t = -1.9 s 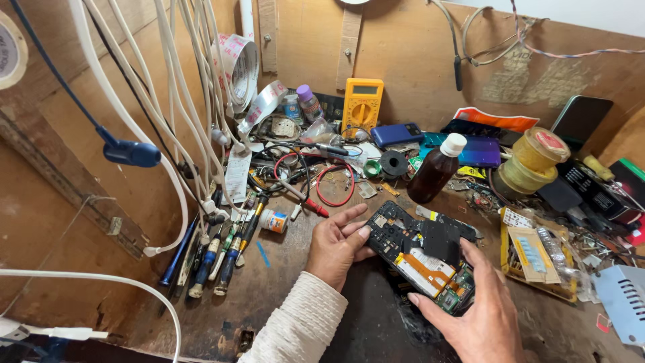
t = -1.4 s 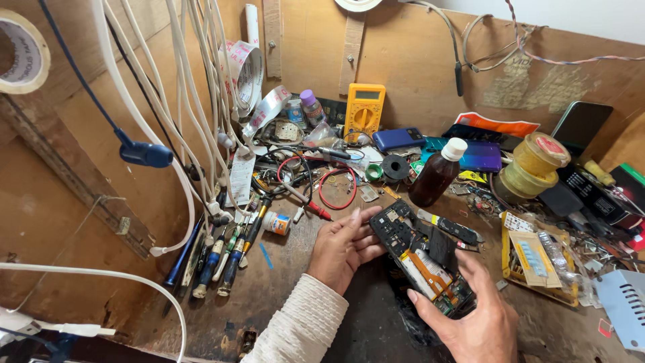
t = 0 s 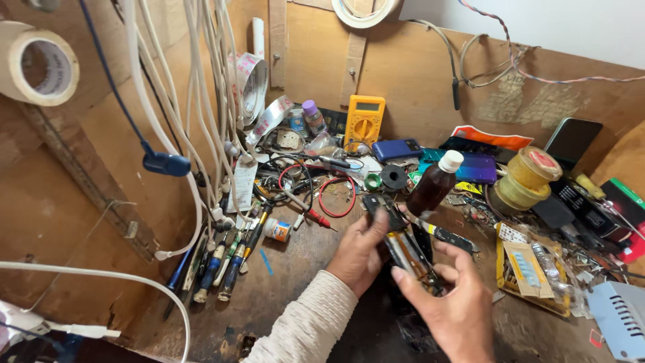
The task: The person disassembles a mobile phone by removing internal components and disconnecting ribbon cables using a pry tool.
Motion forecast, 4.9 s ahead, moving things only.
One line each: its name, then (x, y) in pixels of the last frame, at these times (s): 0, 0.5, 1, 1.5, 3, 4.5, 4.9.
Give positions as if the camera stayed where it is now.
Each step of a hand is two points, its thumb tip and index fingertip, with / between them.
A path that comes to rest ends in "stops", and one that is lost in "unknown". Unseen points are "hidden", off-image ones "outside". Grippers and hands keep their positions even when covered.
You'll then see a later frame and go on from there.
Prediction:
opened smartphone body: (403, 247) (387, 247) (385, 247) (386, 246) (387, 260) (384, 254) (383, 256)
black motherboard cover with flap: (383, 214) (375, 216) (375, 215) (376, 215) (378, 228) (378, 220) (382, 222)
left hand: (380, 210)/(401, 207) (342, 203)/(384, 199) (340, 201)/(383, 194) (340, 201)/(385, 194) (346, 200)/(368, 207) (350, 206)/(375, 194) (347, 203)/(384, 194)
right hand: (398, 273)/(442, 246) (398, 272)/(438, 245) (436, 287)/(439, 277) (432, 292)/(436, 282) (387, 316)/(402, 282) (379, 305)/(392, 282) (433, 279)/(445, 259)

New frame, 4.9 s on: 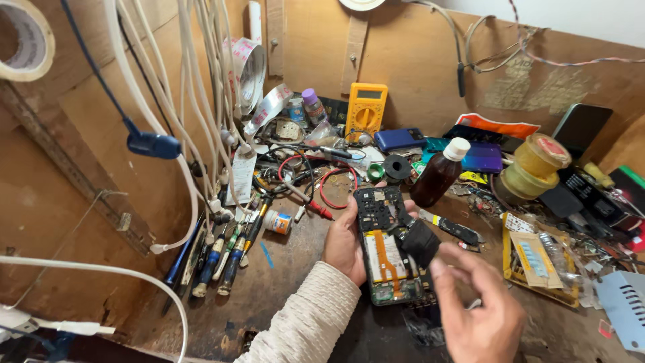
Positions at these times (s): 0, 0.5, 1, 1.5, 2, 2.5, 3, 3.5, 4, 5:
opened smartphone body: (386, 247) (387, 248) (387, 248) (386, 252) (387, 233) (393, 233) (400, 234) (400, 246) (400, 252) (396, 254)
black motherboard cover with flap: (385, 212) (389, 215) (386, 213) (388, 219) (389, 215) (395, 218) (404, 218) (408, 235) (411, 240) (408, 242)
curved metal tweezers: (498, 290) (498, 290) (498, 290) (498, 290) (498, 290) (498, 290) (498, 290) (490, 291) (492, 285) (459, 263)
left hand: (349, 193)/(386, 183) (351, 192)/(390, 182) (350, 195)/(394, 197) (391, 208)/(382, 205) (436, 246)/(359, 193) (416, 251)/(365, 187) (413, 250)/(379, 191) (405, 272)/(375, 199) (402, 278)/(376, 197) (400, 279)/(371, 197)
right hand: (437, 270)/(450, 249) (423, 252)/(427, 240) (416, 258)/(440, 250) (402, 279)/(405, 288) (388, 287)/(397, 278) (386, 294)/(390, 283) (426, 289)/(433, 277) (484, 302)/(484, 285) (478, 296)/(485, 284) (445, 271)/(447, 263)

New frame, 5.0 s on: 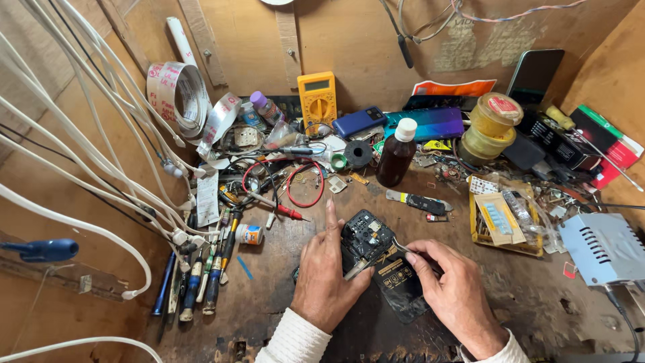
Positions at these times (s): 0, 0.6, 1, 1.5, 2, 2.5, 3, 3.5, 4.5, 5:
opened smartphone body: (358, 250) (357, 252) (356, 253) (359, 256) (361, 257) (362, 258) (354, 261) stops
black motherboard cover with flap: (368, 236) (370, 237) (371, 237) (376, 239) (380, 240) (381, 240) (384, 243) stops
curved metal tweezers: (411, 253) (412, 251) (411, 253) (409, 255) (413, 258) (412, 258) (428, 258) (405, 242) (404, 246) (402, 248)
left hand: (368, 271)/(324, 201) (371, 278)/(329, 208) (373, 280)/(331, 209) (393, 270)/(340, 202) (398, 261)/(344, 203) (395, 258)/(347, 206) (398, 265)/(357, 212) (397, 270)/(361, 216) stops
right hand: (410, 255)/(411, 246) (417, 256)/(417, 248) (418, 258)/(419, 250) (416, 261)/(419, 252) (418, 262)/(419, 252) (417, 264)/(418, 254) (435, 267)/(434, 253) (414, 247)/(415, 239) (412, 250)/(414, 243) (412, 253)/(413, 244)

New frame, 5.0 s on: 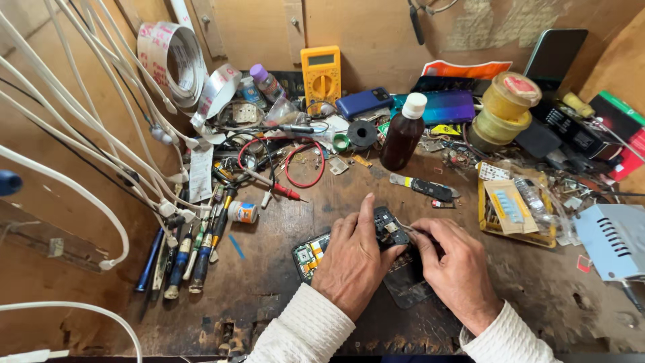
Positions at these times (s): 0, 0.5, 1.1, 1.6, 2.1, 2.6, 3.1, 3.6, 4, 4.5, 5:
black motherboard cover with flap: (389, 229) (390, 229) (391, 228) (391, 227) (391, 228) (390, 228) (392, 229) (392, 231) (387, 232) (389, 233) (376, 237)
curved metal tweezers: (407, 229) (408, 229) (409, 230) (408, 228) (408, 229) (409, 229) (408, 230) (423, 233) hidden hidden hidden
left hand: (399, 251)/(365, 194) (401, 252)/(367, 196) (400, 253)/(370, 197) (399, 252)/(371, 198) (399, 251)/(370, 197) (399, 251)/(372, 198) (399, 250)/(373, 199) (400, 252)/(373, 200) (398, 258)/(372, 201) (401, 261)/(372, 200) (395, 290)/(345, 206)
right hand: (417, 236)/(418, 227) (415, 234)/(417, 225) (416, 236)/(418, 228) (415, 234)/(415, 226) (413, 235)/(417, 225) (414, 236)/(417, 226) (415, 238)/(417, 229) (429, 241)/(431, 218) (407, 261)/(399, 239) (411, 257)/(400, 240) (413, 257)/(398, 243)

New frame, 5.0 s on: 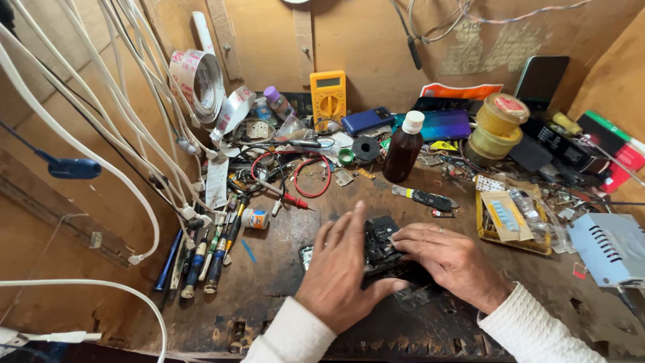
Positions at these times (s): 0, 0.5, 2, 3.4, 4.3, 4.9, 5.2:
left hand: (398, 286)/(352, 206) (368, 274)/(333, 205) (382, 269)/(356, 207) (383, 256)/(362, 211) (379, 264)/(352, 205) (380, 282)/(343, 203) (382, 284)/(341, 203)
right hand: (416, 258)/(401, 244) (413, 261)/(395, 242) (413, 256)/(400, 240) (407, 261)/(398, 233) (395, 263)/(385, 238) (408, 272)/(388, 248) (407, 274)/(390, 250)

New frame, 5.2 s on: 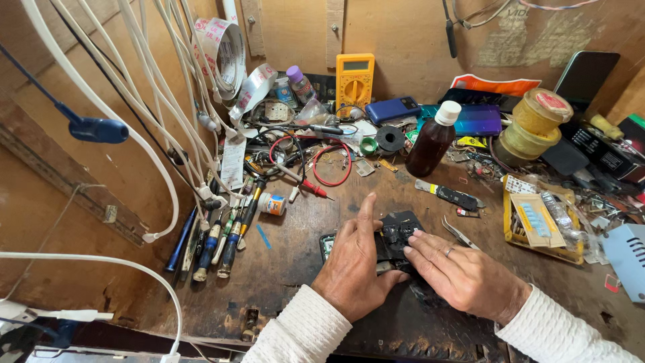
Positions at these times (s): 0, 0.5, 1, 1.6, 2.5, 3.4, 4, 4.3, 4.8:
black motherboard cover with flap: (397, 237) (398, 237) (400, 236) (411, 230) (461, 213) (462, 216) (460, 216) stops
left hand: (402, 281)/(366, 193) (402, 280)/(368, 196) (403, 282)/(371, 200) (403, 280)/(373, 200) (407, 285)/(381, 201) (388, 278)/(363, 205) (376, 282)/(350, 218) (377, 280)/(349, 217) (378, 282)/(345, 219)
right hand: (430, 272)/(414, 246) (432, 272)/(417, 244) (430, 269)/(417, 245) (452, 237)/(449, 220) (487, 212)/(477, 213) (486, 218)/(477, 222) (483, 220)/(475, 224) (482, 223)/(474, 227) (475, 223)/(472, 222)

